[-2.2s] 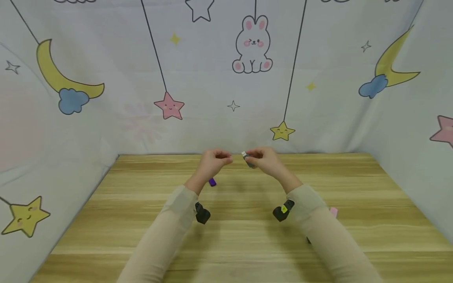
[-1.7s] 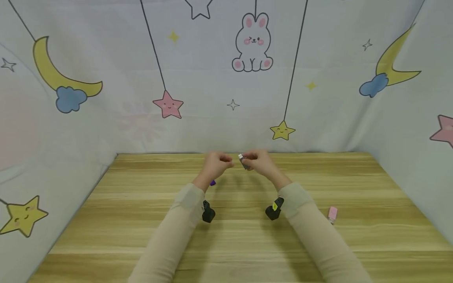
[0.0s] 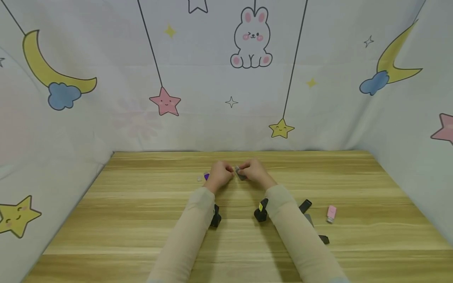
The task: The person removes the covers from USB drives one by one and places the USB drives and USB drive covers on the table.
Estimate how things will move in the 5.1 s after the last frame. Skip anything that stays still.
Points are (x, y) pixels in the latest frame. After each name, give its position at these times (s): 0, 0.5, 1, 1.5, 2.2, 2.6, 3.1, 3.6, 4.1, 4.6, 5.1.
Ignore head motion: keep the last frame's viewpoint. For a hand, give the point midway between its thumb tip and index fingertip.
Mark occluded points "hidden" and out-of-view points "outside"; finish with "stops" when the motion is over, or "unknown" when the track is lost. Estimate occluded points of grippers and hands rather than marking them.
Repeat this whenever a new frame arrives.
left hand: (230, 172) (230, 174) (230, 173) (230, 173) (230, 173) (230, 173) (233, 168) (241, 163) (261, 171) (282, 186) (298, 207)
right hand: (235, 170) (235, 172) (235, 172) (236, 172) (236, 171) (237, 171) (242, 164) (250, 157) (264, 160) (286, 169) (303, 191)

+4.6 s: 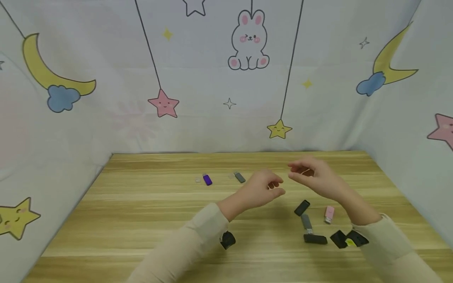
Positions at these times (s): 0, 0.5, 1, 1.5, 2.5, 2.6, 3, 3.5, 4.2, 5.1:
black USB drive: (319, 239) (319, 239) (319, 239) (319, 239) (315, 239) (315, 239) (314, 240) (312, 240) (308, 239) (299, 227)
black USB cap: (307, 238) (307, 238) (307, 238) (307, 238) (307, 237) (307, 237) (307, 238) (305, 237) (303, 235) (291, 224)
left hand: (280, 187) (296, 208) (302, 222) (300, 229) (299, 239) (298, 239) (297, 239) (298, 239) (298, 239) (291, 227)
right hand: (283, 170) (300, 191) (307, 211) (305, 226) (305, 236) (305, 237) (304, 240) (305, 241) (301, 240) (291, 228)

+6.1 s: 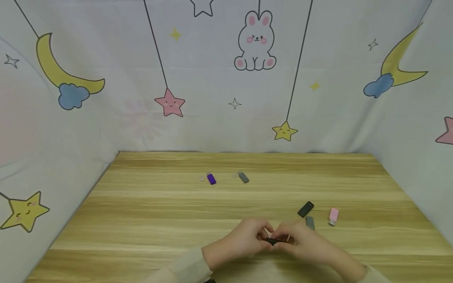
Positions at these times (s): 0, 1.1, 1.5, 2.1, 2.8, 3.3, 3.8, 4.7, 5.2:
black USB drive: (275, 241) (262, 250) (263, 251) (263, 251) (263, 250) (263, 250) (264, 250) (267, 229) (272, 214)
black USB cap: (267, 240) (255, 247) (255, 249) (256, 249) (256, 248) (256, 248) (254, 247) (254, 226) (257, 211)
left hand: (269, 240) (256, 251) (256, 253) (257, 254) (257, 253) (257, 252) (256, 249) (257, 227) (258, 213)
right hand: (267, 243) (253, 251) (254, 253) (255, 253) (255, 251) (256, 251) (255, 248) (257, 229) (264, 214)

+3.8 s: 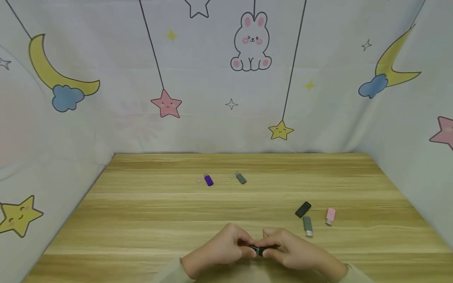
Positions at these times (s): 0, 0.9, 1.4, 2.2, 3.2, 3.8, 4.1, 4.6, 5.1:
black USB drive: (262, 251) (264, 230) (269, 215) (276, 192) (281, 173) (281, 166) (280, 161) (280, 162) (278, 166)
black USB cap: (252, 248) (252, 227) (255, 212) (260, 189) (261, 173) (264, 167) stops
left hand: (254, 250) (254, 228) (256, 213) (260, 191) (260, 174) (262, 168) (264, 166) (261, 166) (261, 169)
right hand: (253, 249) (254, 230) (261, 215) (271, 191) (274, 171) (274, 163) (275, 158) (274, 158) (272, 162)

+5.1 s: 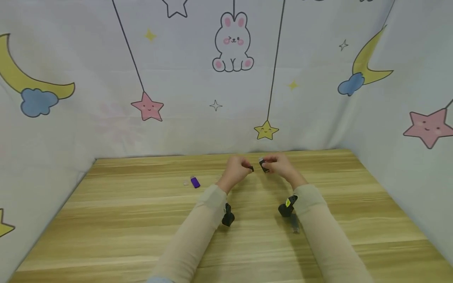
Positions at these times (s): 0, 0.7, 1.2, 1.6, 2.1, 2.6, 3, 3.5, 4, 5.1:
black USB drive: (264, 165) (260, 170) (260, 173) stops
black USB cap: (251, 168) (252, 174) (253, 177) (253, 178) (253, 178) (253, 178) (253, 178) (253, 178) (253, 178) hidden
left hand: (248, 169) (248, 173) (249, 175) (249, 176) (248, 176) (249, 175) (249, 176) (249, 176) (249, 178) (268, 185)
right hand: (258, 162) (255, 167) (254, 170) (255, 171) (255, 172) (255, 171) (256, 172) (256, 171) (260, 166) (269, 172)

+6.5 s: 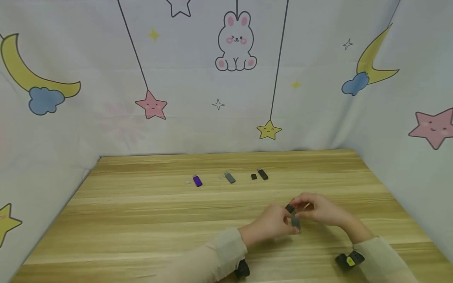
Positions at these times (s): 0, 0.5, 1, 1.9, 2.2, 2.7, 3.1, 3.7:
right hand: (287, 209) (287, 216) (289, 220) (287, 222) stops

